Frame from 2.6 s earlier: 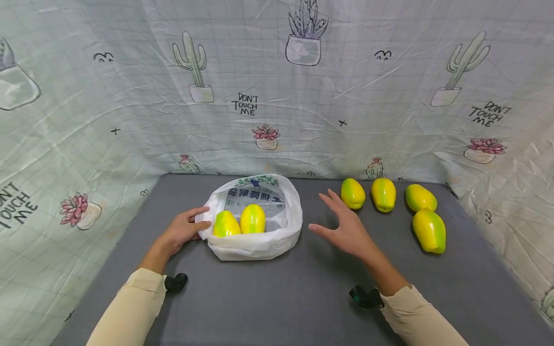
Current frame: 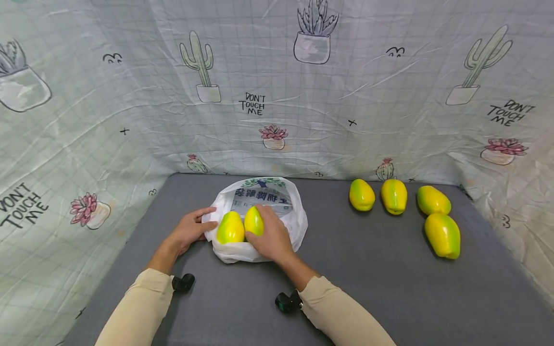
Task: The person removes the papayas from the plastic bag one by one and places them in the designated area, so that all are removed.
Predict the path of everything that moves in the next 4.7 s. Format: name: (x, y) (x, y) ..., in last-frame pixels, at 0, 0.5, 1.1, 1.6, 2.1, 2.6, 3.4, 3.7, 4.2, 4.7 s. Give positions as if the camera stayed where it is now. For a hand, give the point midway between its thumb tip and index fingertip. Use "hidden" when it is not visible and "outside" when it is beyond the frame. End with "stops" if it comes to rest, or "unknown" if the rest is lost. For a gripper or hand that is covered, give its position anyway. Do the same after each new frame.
yellow-green papaya: (255, 222) (263, 214) (278, 208) (299, 211) (318, 216) (335, 221) (364, 226) (371, 225) (379, 226) (386, 227)
right hand: (249, 218) (259, 209) (274, 203) (295, 207) (312, 213) (331, 216) (361, 220) (369, 220) (377, 220) (383, 220)

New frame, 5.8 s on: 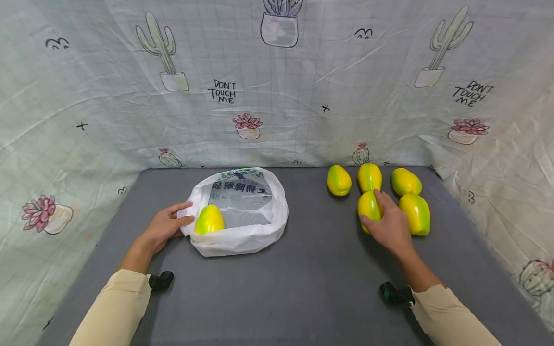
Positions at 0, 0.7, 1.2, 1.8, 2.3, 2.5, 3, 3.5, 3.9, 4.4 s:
right hand: (369, 204) (372, 204) (372, 204) (362, 197) (328, 195) (317, 195) (289, 197) (264, 197) (246, 197) (217, 203)

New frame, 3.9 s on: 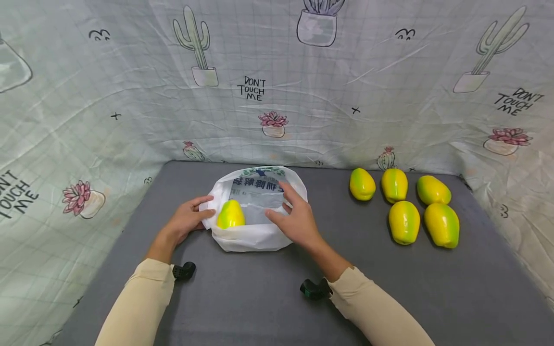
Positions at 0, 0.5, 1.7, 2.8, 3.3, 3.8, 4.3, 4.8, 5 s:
yellow-green papaya: (231, 215) (231, 215) (222, 216) (250, 203) (266, 203) (281, 202) (299, 203) (313, 202) (318, 202)
right hand: (270, 196) (241, 200) (217, 217) (248, 204) (265, 204) (280, 202) (298, 203) (312, 201) (317, 201)

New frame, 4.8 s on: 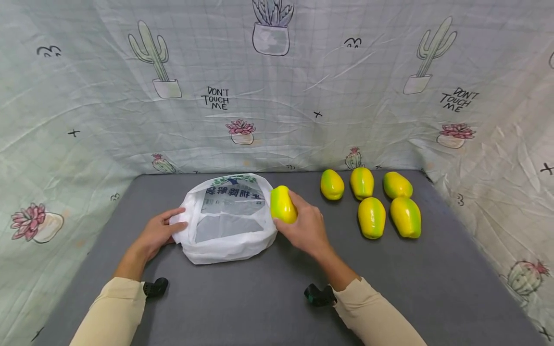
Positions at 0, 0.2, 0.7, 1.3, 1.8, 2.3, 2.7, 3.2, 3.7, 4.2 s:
yellow-green papaya: (283, 205) (289, 205) (312, 207) (327, 209) (334, 210) (336, 212) (336, 213) (335, 215) stops
right hand: (280, 204) (285, 204) (311, 205) (326, 208) (332, 208) (335, 210) (335, 210) (334, 211) (335, 213) (330, 213)

